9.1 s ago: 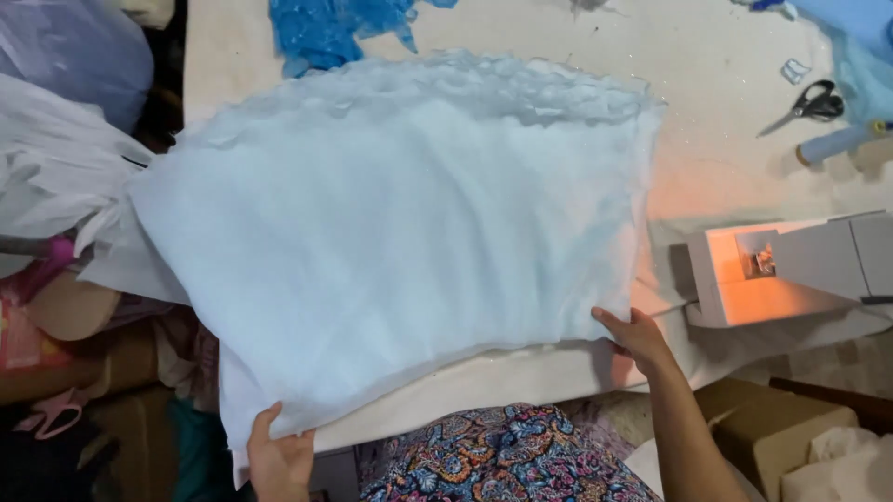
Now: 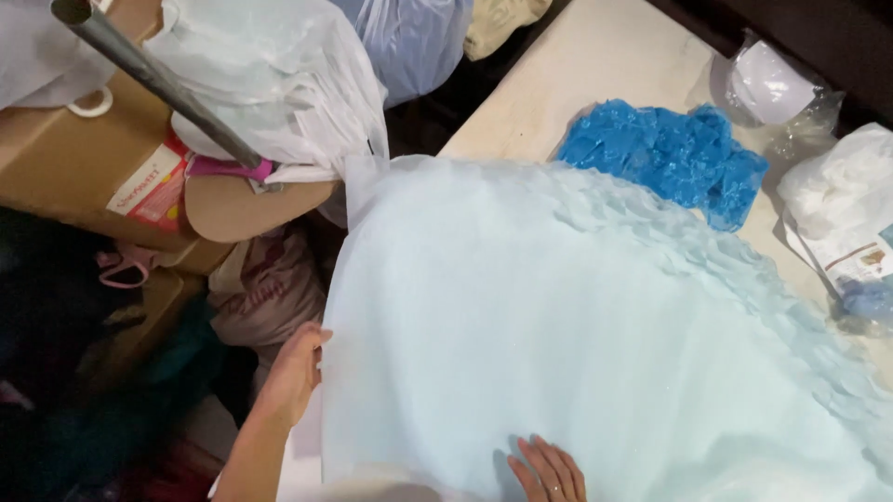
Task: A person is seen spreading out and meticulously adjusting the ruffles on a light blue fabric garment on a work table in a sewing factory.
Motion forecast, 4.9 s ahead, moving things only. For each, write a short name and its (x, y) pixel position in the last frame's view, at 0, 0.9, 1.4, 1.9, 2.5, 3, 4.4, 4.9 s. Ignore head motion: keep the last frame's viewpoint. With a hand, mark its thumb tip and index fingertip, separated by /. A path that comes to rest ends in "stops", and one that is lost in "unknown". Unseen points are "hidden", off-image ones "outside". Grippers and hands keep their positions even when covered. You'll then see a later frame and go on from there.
light blue ruffled garment: (586, 349) (597, 363) (591, 333) (585, 328) (578, 326) (590, 341) (634, 354) (631, 359)
left hand: (327, 336)/(313, 343) (399, 479)/(362, 467) (377, 225)/(361, 235) (375, 235)/(373, 202) (358, 205)/(349, 185) (344, 205)/(345, 193) (474, 228)/(469, 216) (499, 208)/(502, 201)
right hand: (516, 489)/(510, 453) (513, 486)/(500, 482) unknown

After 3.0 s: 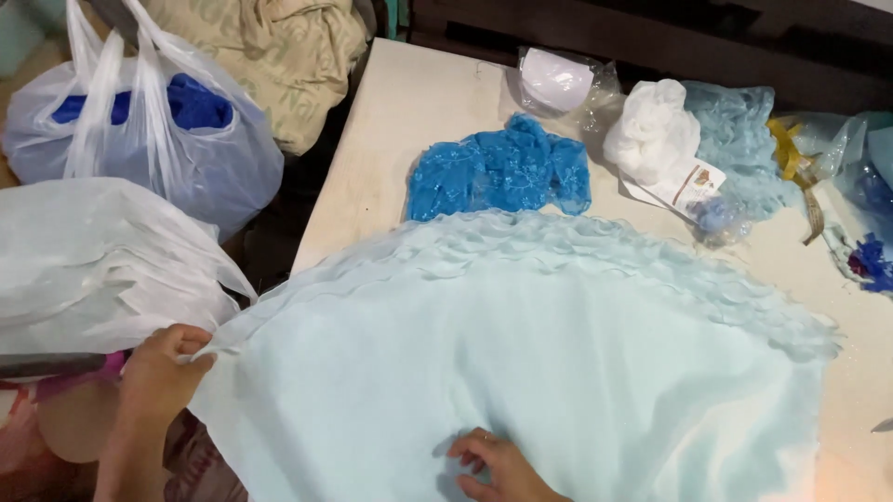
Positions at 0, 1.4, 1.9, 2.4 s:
light blue ruffled garment: (509, 365) (543, 364) (547, 367) (552, 367)
left hand: (210, 358)/(208, 344) (354, 315)/(347, 305) (370, 285)/(371, 278) (352, 355)/(365, 329)
right hand: (458, 481)/(454, 459) (526, 443)/(512, 435) (470, 286)/(458, 250) (480, 309)/(458, 304)

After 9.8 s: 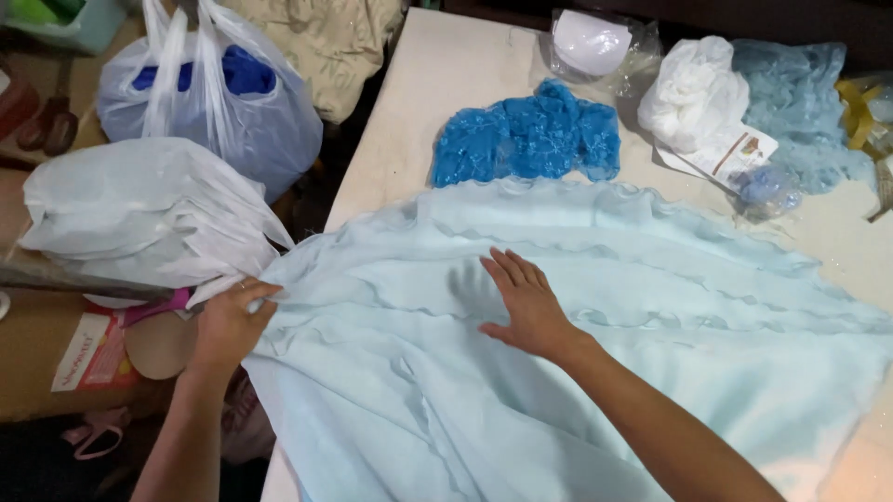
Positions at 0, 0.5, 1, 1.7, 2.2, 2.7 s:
light blue ruffled garment: (558, 349) (550, 339) (547, 338) (543, 330) (544, 338) (545, 348)
left hand: (271, 303)/(280, 289) (269, 340)/(289, 333) (257, 354)/(277, 351) (265, 380)/(272, 377) (227, 417)/(250, 410) (227, 344)/(246, 337)
right hand: (485, 328)/(486, 265) (489, 316)/(483, 310) (438, 397)/(440, 391) (319, 303)/(336, 308) (506, 113)/(500, 120) (458, 309)/(464, 239)

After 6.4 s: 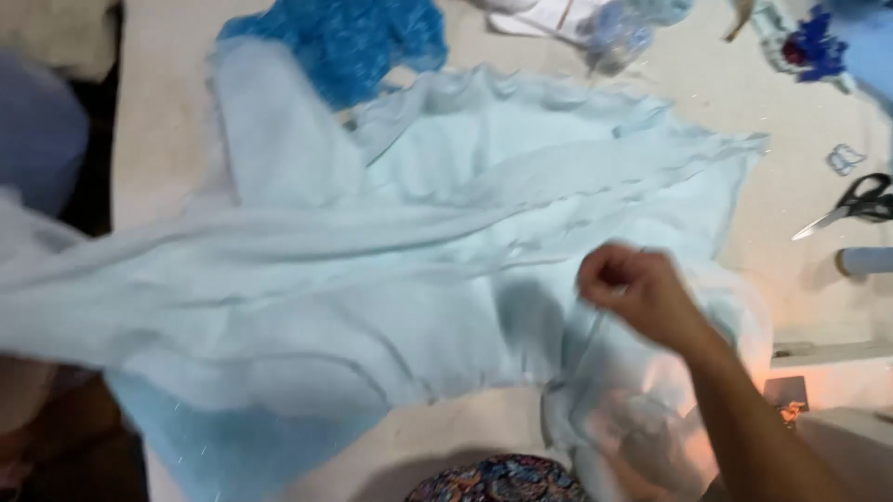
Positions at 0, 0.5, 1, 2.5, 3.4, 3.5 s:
light blue ruffled garment: hidden (418, 268) (404, 285) (409, 294) (463, 278) (460, 279)
right hand: (579, 288)/(588, 287) (445, 466)/(433, 455) (474, 445)/(456, 444) (86, 162)/(101, 85) (328, 270)/(322, 250) (311, 268)/(297, 253)

